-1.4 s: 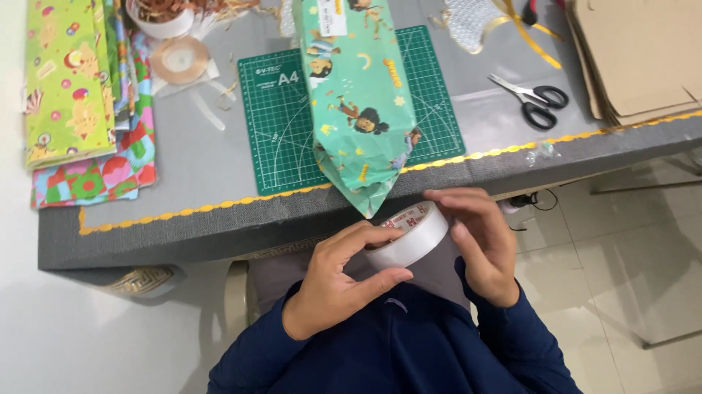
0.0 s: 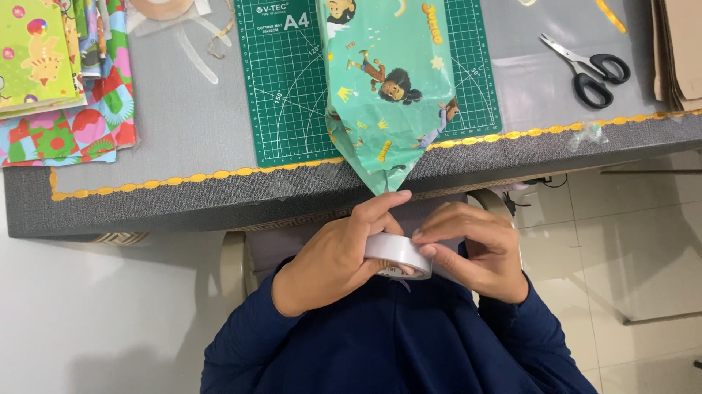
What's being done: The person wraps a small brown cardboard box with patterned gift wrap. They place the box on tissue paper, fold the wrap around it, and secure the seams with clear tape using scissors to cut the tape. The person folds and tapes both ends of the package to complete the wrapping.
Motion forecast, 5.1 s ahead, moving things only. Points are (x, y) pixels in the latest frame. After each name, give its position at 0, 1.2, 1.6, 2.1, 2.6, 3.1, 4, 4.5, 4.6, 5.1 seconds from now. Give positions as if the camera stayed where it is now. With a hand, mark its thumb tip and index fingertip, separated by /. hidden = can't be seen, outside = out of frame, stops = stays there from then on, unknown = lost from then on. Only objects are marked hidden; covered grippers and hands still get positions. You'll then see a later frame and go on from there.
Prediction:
roll of clear tape: (397, 256) (530, 224) (566, 123) (532, 97) (527, 95) (527, 96) (518, 93) (514, 107) (555, 83) (568, 73)
black-handled scissors: (586, 70) (586, 70) (587, 67) (639, 82) (583, 114) (580, 110) (589, 70) (599, 63) stops
left hand: (403, 258)/(402, 193) (556, 197)/(537, 191) (596, 125)/(579, 97) (554, 98)/(550, 67) (548, 102)/(543, 66) (546, 104)/(545, 68) (527, 114)/(564, 17) (530, 106)/outside (478, 117)/outside (370, 121)/(357, 40)
right hand: (420, 247)/(417, 241) (576, 221)/(585, 181) (605, 81)/(617, 65) (637, 114)/(652, 74) (592, 146)/(601, 102) (591, 138)/(597, 99) (592, 92)/(612, 73) (477, 133)/(531, 32) (507, 120)/(579, 11) (433, 164)/(444, 86)

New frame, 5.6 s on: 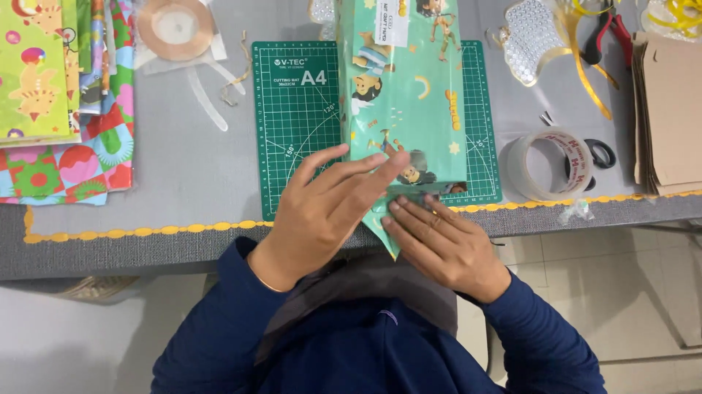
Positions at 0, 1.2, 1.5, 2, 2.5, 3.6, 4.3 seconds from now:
box in green patterned gift wrap: (404, 96) (406, 77) (412, 108) (399, 88) (409, 82) (404, 72) (402, 72)
left hand: (380, 178)/(399, 164) (398, 179)/(367, 92) (400, 178)/(380, 98) (398, 178)/(373, 91) (398, 180)/(364, 91) (398, 179)/(397, 177) (377, 171)/(335, 96)
right hand: (397, 240)/(387, 219) (419, 152)/(426, 140) (398, 59)/(375, 53) (426, 60)/(426, 68) (428, 170)/(432, 173) (414, 163)/(415, 144) (435, 140)/(465, 67)

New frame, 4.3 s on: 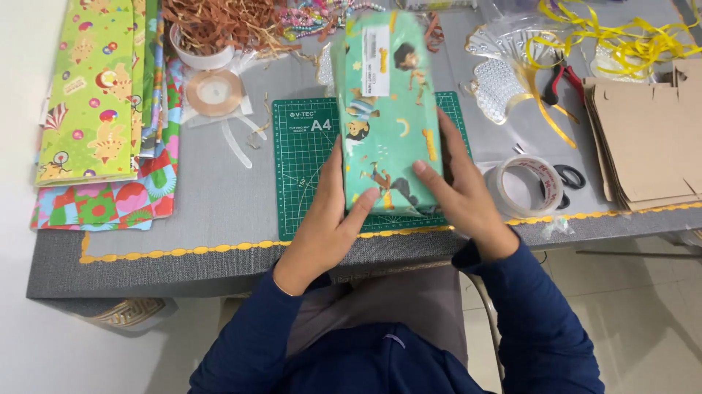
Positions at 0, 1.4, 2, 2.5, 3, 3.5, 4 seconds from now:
box in green patterned gift wrap: (389, 115) (433, 185) (436, 186) (424, 172) (403, 182) (393, 190) (422, 191)
left hand: (373, 188)/(339, 134) (432, 235)/(430, 204) (430, 186)/(417, 189) (422, 163)/(389, 94) (407, 162)/(418, 141) (402, 162)/(417, 141) (386, 212)/(344, 145)
right hand: (419, 164)/(438, 109) (451, 229)/(447, 208) (459, 185)/(482, 161) (425, 164)/(421, 118) (439, 166)/(420, 151) (427, 174)/(408, 170) (444, 173)/(442, 165)

